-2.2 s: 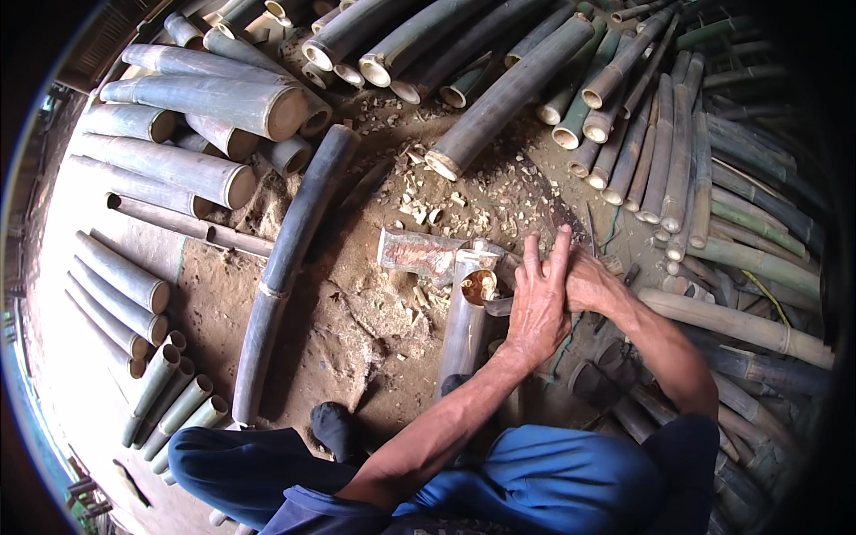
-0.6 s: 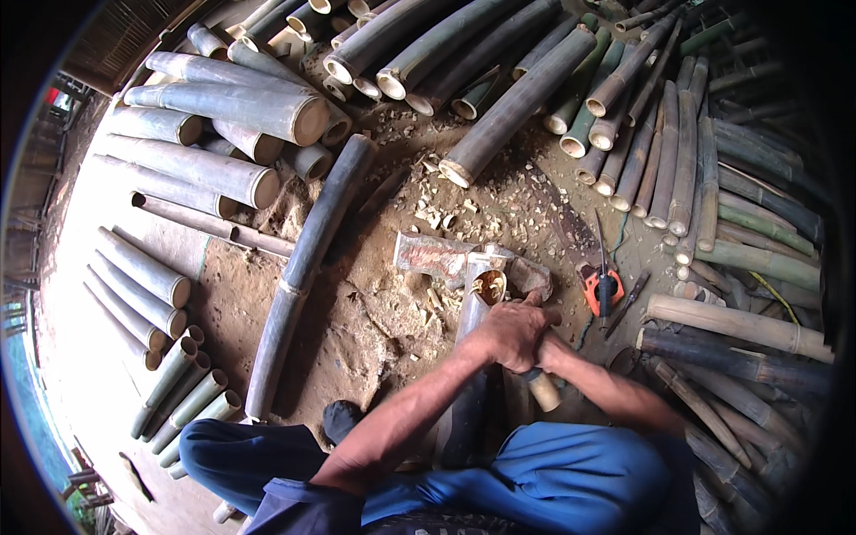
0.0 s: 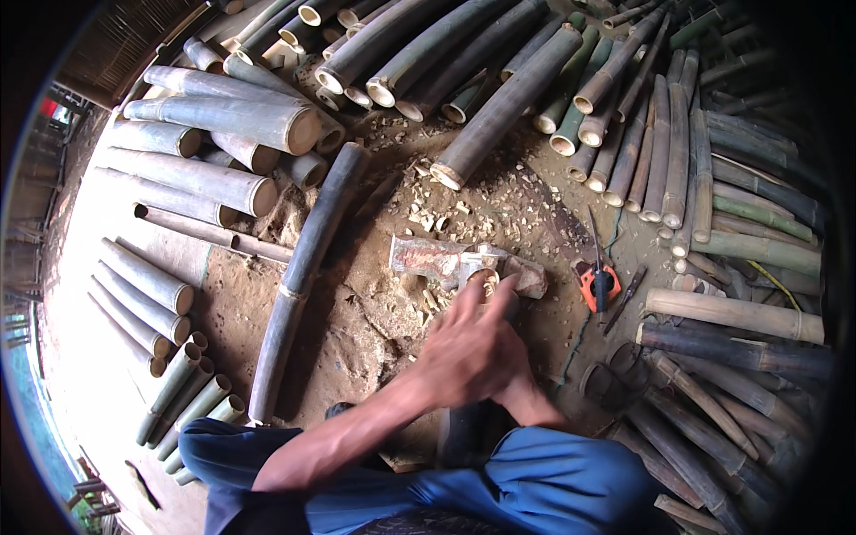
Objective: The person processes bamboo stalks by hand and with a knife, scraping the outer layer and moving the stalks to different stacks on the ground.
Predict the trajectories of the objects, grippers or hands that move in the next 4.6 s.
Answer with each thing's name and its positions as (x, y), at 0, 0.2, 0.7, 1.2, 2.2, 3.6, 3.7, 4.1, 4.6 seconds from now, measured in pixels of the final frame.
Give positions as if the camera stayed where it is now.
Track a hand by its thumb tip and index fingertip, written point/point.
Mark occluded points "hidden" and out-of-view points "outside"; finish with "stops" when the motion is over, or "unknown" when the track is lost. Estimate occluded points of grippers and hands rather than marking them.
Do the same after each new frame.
curved knife with black-wrapped wooden handle: (470, 363) (448, 364) (421, 294) (475, 352) (487, 356) (458, 315) (455, 310) (508, 319) (544, 231)
left hand: (481, 373)/(498, 297) (421, 388)/(419, 349) (375, 320)/(389, 301) (469, 384)/(452, 359) (493, 393)/(467, 366) (461, 290)/(456, 290) (449, 338)/(437, 327) (529, 362)/(576, 326) (536, 264)/(526, 203)
right hand: (490, 318)/(471, 317) (474, 337)/(455, 344) (441, 291)/(423, 300) (475, 325)/(469, 332) (485, 327)/(485, 346) (480, 276)/(471, 279) (476, 307)/(462, 310) (503, 331)/(506, 311) (514, 254)/(517, 253)

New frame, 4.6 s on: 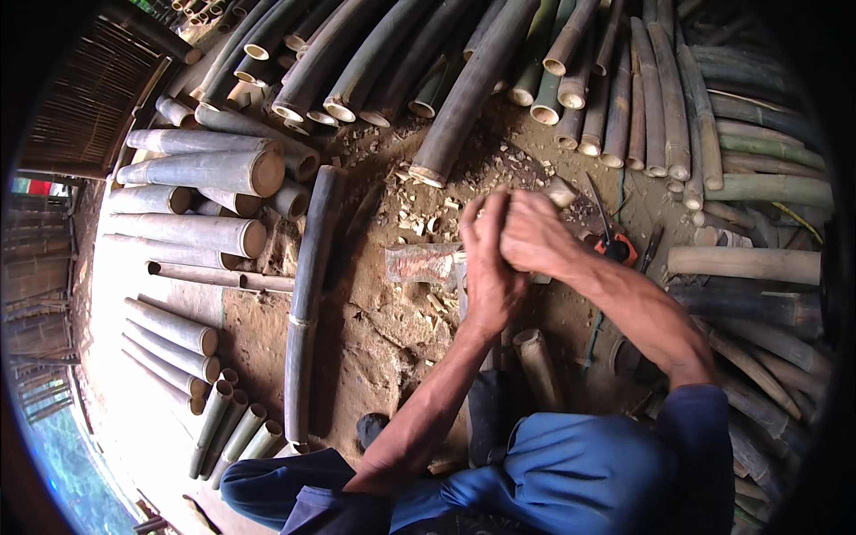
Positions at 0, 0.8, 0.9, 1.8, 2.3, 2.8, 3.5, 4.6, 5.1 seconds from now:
curved knife with black-wrapped wooden handle: (535, 214) (479, 365) (480, 363) (550, 320) (552, 324) (498, 354) hidden (575, 365) (575, 365)
long dark blue-gray bamboo stalk: (304, 308) (304, 308) (304, 308) (304, 308) (304, 308) (304, 308) (317, 289) (594, 287) (588, 395)
left hand: (530, 251)/(504, 191) (481, 358)/(519, 339) (476, 359)/(518, 342) (547, 322)/(564, 253) (546, 326)/(552, 241) (478, 292)/(465, 228) (338, 307)/(320, 286) (603, 369)/(627, 292) (581, 380)/(615, 311)
right hand: (511, 242)/(514, 240) (538, 312)/(538, 306) (538, 308)/(538, 302) (527, 306)/(532, 300) (514, 300)/(524, 293) (515, 300)/(499, 313) (515, 328)/(525, 307) (538, 282)/(536, 236) unknown

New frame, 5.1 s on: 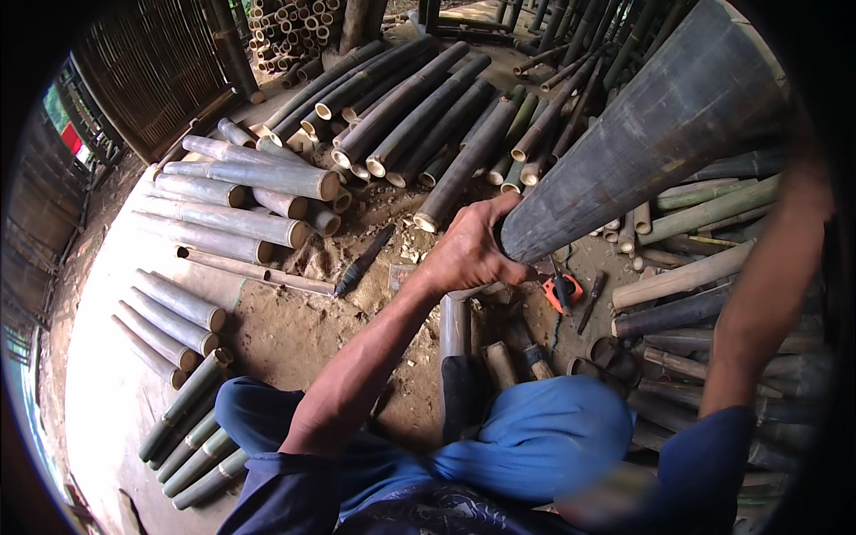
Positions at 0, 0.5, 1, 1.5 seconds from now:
long dark blue-gray bamboo stalk: (516, 238) (522, 237) (534, 249) (429, 216)
left hand: (521, 266)/(529, 221) (530, 270)/(545, 213) (491, 260)/(502, 206) (436, 278)/(439, 233)

